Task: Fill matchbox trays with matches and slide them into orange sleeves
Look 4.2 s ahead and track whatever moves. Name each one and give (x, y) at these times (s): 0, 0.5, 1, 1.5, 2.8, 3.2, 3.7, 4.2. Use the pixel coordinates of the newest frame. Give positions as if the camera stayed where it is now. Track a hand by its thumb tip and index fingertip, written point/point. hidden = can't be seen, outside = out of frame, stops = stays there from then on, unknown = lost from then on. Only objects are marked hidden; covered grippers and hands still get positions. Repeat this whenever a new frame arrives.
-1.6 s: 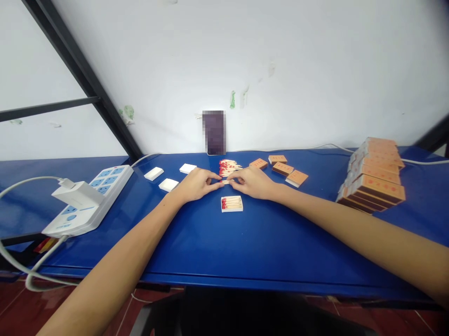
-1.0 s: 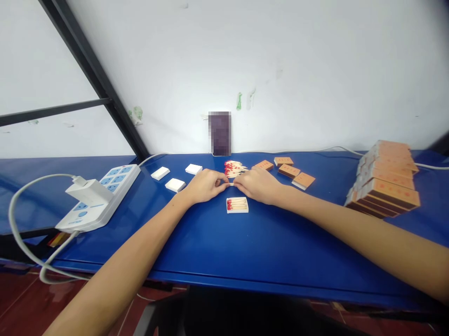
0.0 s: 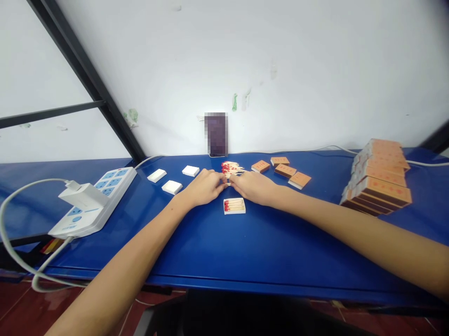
white matchbox tray: (234, 206) (234, 206) (234, 206) (234, 206) (235, 205) (233, 192) (234, 192) (227, 190)
small bunch of red-tipped matches: (229, 183) (228, 182) (229, 183) (231, 203) (236, 203) (233, 191) (234, 191) hidden
orange matchbox sleeve: (260, 166) (260, 166) (260, 166) (260, 166) (257, 170) (260, 176) (249, 187) (236, 190)
left hand: (228, 185)/(224, 188) (227, 185)/(223, 185) (227, 187)/(223, 189) (231, 209)/(224, 212) (235, 215)/(230, 202) (234, 201)/(226, 193) (236, 203)/(228, 195) (238, 202)/(228, 188)
right hand: (233, 184)/(233, 184) (232, 184)/(232, 182) (233, 185)/(234, 183) (240, 206)/(246, 213) (255, 175)/(252, 176) (265, 180)/(260, 178) (250, 198)/(247, 191) (233, 199)/(231, 194)

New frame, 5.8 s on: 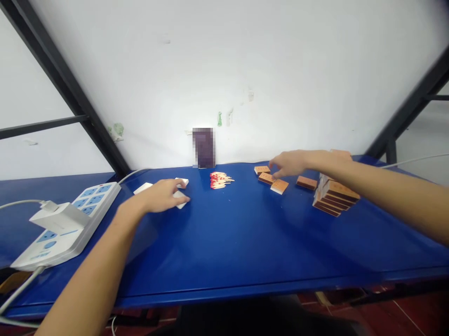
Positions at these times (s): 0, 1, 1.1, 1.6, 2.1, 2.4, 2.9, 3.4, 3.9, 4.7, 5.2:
white matchbox tray: (180, 199) (223, 211) stops
left hand: (193, 200)/(189, 191) (209, 193)/(214, 188) (210, 194)/(215, 190) (220, 206)/(221, 208) (211, 191)/(210, 198) (208, 193)/(212, 191) (209, 194)/(214, 191) stops
right hand: (271, 181)/(271, 175) (227, 190)/(221, 190) (228, 190)/(221, 190) (227, 191)/(223, 193) (224, 194)/(228, 193) (227, 192)/(232, 191) (229, 190)/(229, 190) (229, 189)/(228, 190) (229, 192)/(226, 193) (231, 194)/(222, 194) (230, 193)/(221, 191)

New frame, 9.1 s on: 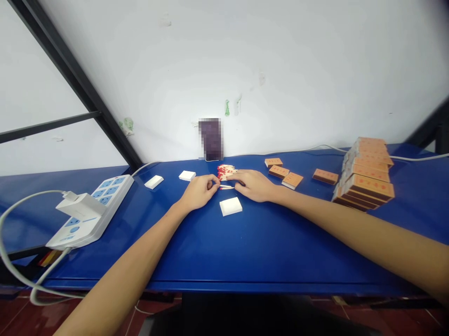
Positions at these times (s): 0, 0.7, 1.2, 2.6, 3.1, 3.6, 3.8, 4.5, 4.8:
right hand: (236, 184)/(225, 179) (237, 186)/(225, 184) (237, 183)/(229, 181) (238, 182)/(229, 177) (238, 183)/(228, 181) (237, 184)/(227, 181) (237, 184)/(228, 184) (237, 184)/(228, 183) (238, 181)/(236, 184)

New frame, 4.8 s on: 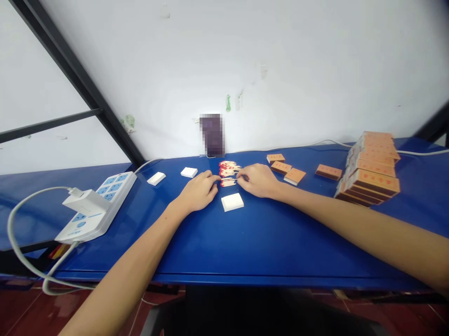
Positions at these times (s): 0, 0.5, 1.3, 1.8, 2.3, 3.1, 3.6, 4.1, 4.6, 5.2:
left hand: (216, 184)/(221, 181) (217, 185)/(221, 181) (218, 185)/(222, 182) (226, 185)/(222, 185) (227, 184)/(223, 186) (223, 193)/(233, 196) (228, 192)/(230, 197) (227, 192)/(230, 187) (234, 205)/(231, 194) (221, 179)/(222, 184)
right hand: (240, 177)/(237, 180) (240, 180)/(235, 182) (236, 183)/(226, 181) (232, 184)/(232, 187) (231, 184)/(233, 188) (231, 184)/(229, 187) (230, 183)/(227, 186) (230, 187)/(227, 188) (236, 186)/(235, 189) (235, 182)/(234, 183)

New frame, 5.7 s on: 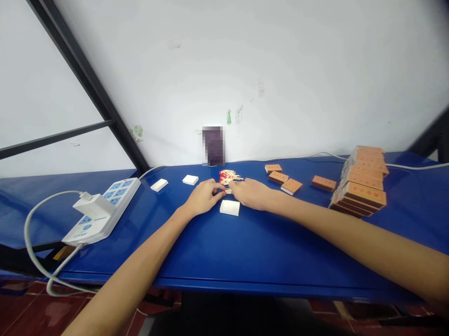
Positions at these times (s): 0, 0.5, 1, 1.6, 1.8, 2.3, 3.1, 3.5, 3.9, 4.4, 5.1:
small bunch of red-tipped matches: (228, 190) (228, 190) (228, 190) (228, 204) (228, 206) (230, 207) (228, 205) (229, 208) (230, 204) (229, 203) (233, 203)
left hand: (226, 193)/(226, 193) (225, 192)/(226, 190) (226, 194)/(224, 197) (225, 203)/(225, 208) (225, 206)/(227, 209) (224, 206)/(224, 210) (226, 202)/(228, 208) (230, 205)/(227, 206) (226, 210)/(228, 206) (229, 209)/(228, 206) (230, 211)/(231, 202)
right hand: (238, 192)/(233, 192) (234, 192)/(230, 190) (236, 193)/(233, 191) (233, 206)/(240, 211) (233, 208)/(243, 212) (238, 207)/(241, 212) (232, 207)/(240, 211) (235, 209)/(239, 213) (237, 204)/(241, 210) (232, 205)/(238, 208) (239, 185)/(240, 188)

